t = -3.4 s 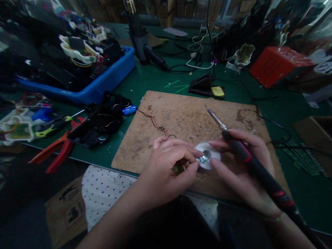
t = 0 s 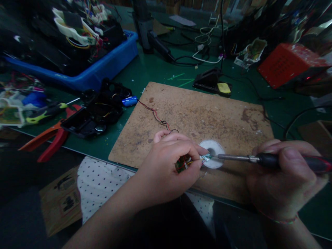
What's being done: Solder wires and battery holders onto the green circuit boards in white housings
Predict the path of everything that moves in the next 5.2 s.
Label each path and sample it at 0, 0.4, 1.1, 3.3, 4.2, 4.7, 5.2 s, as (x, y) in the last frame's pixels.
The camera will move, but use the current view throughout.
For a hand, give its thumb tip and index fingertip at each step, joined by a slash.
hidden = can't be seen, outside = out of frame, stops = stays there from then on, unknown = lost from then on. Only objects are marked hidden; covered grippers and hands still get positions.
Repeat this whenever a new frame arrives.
black and red soldering iron: (275, 160) (272, 156) (253, 160) hidden (269, 171) (287, 164) outside
white housing with green circuit board and wired battery: (183, 163) (183, 164) (176, 171) (185, 162) stops
left hand: (196, 161)/(198, 166) (195, 161)/(197, 166) (198, 173)/(202, 171) (197, 160)/(197, 165) (196, 160)/(198, 166) (196, 158)/(198, 164) (195, 157)/(198, 164)
right hand: (280, 149)/(269, 156) (245, 150)/(253, 136) (210, 157)/(228, 128) unknown

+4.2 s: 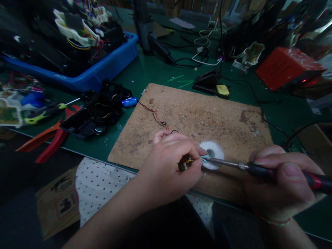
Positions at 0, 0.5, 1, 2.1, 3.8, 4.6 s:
black and red soldering iron: (267, 172) (284, 164) (328, 84) (235, 65) stops
white housing with green circuit board and wired battery: (185, 163) (185, 164) (187, 163) (184, 161) (183, 156) (190, 140)
small black plastic cover: hidden hidden hidden hidden (255, 84) (224, 95)
left hand: (196, 160)/(197, 166) (196, 159)/(197, 165) (195, 158)/(197, 165) (199, 162)/(195, 162) (183, 139)/(181, 138) (205, 115)/(200, 124)
right hand: (285, 167)/(261, 168) (319, 164)/(299, 164) outside/(299, 88) outside (267, 82)/(255, 84) (229, 88)/(221, 91)

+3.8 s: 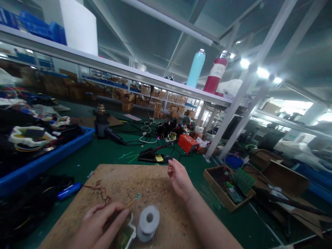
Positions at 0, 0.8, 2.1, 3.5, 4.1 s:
white housing with green circuit board and wired battery: (126, 235) (133, 212) (129, 209) (133, 210) (133, 211)
small black plastic cover: (167, 160) (154, 168) (149, 175) (145, 179) (145, 180)
left hand: (126, 214)/(126, 214) (143, 185)/(141, 193) (140, 184)/(139, 190) (139, 191)/(137, 184) (138, 191)/(139, 180)
right hand: (170, 159)/(168, 159) (155, 164)/(153, 165) (151, 170)/(146, 175) (144, 179)/(143, 179) (142, 182)/(142, 181)

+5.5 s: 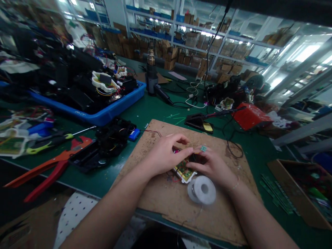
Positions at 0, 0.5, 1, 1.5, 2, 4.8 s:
white housing with green circuit board and wired battery: (184, 172) (186, 174) (189, 156) (263, 109) (223, 149) hidden
black battery holder with wires: (89, 157) (89, 157) (89, 157) (89, 157) (89, 157) (73, 166)
small black plastic cover: (195, 158) (195, 154) (194, 147) outside hidden hidden
left hand: (191, 150)/(190, 145) (198, 156)/(195, 154) (196, 140)/(196, 141) unknown
right hand: (188, 165)/(188, 158) (189, 162)/(191, 161) (199, 154)/(190, 145) (203, 148)/(216, 126) (290, 134)/(254, 130) unknown

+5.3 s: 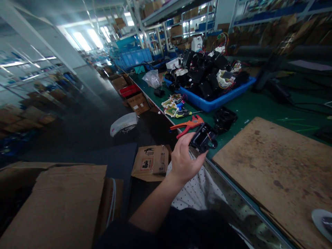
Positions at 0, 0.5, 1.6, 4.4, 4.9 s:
black battery holder with wires: (204, 138) (236, 155) (257, 172) (283, 164) (281, 163)
left hand: (205, 149)/(194, 133) (226, 171)/(228, 157) (241, 185)/(242, 161) (288, 190)/(290, 192) (289, 190)/(285, 191)

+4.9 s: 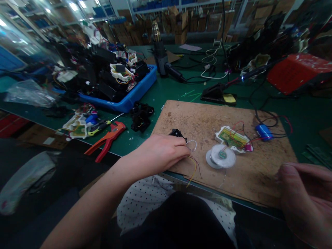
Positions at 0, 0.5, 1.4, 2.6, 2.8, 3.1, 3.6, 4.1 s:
black and red soldering iron: (240, 79) (240, 79) (240, 79) (240, 79) (240, 79) (240, 79) (240, 79) (256, 72)
black battery holder with wires: (177, 137) (177, 139) (172, 144) stops
left hand: (184, 156)/(186, 156) (188, 150)/(185, 151) (202, 164)/(208, 161) (213, 156)/(216, 160) (213, 156)/(216, 159) (211, 155)/(212, 158) (209, 156)/(212, 158) (208, 156)/(212, 158)
right hand: (278, 167)/(285, 167) (277, 168)/(286, 166) (238, 155)/(233, 145) (223, 149)/(225, 149) (223, 149)/(225, 149) (223, 150)/(223, 149) (257, 86)/(255, 88) (240, 72)/(238, 79)

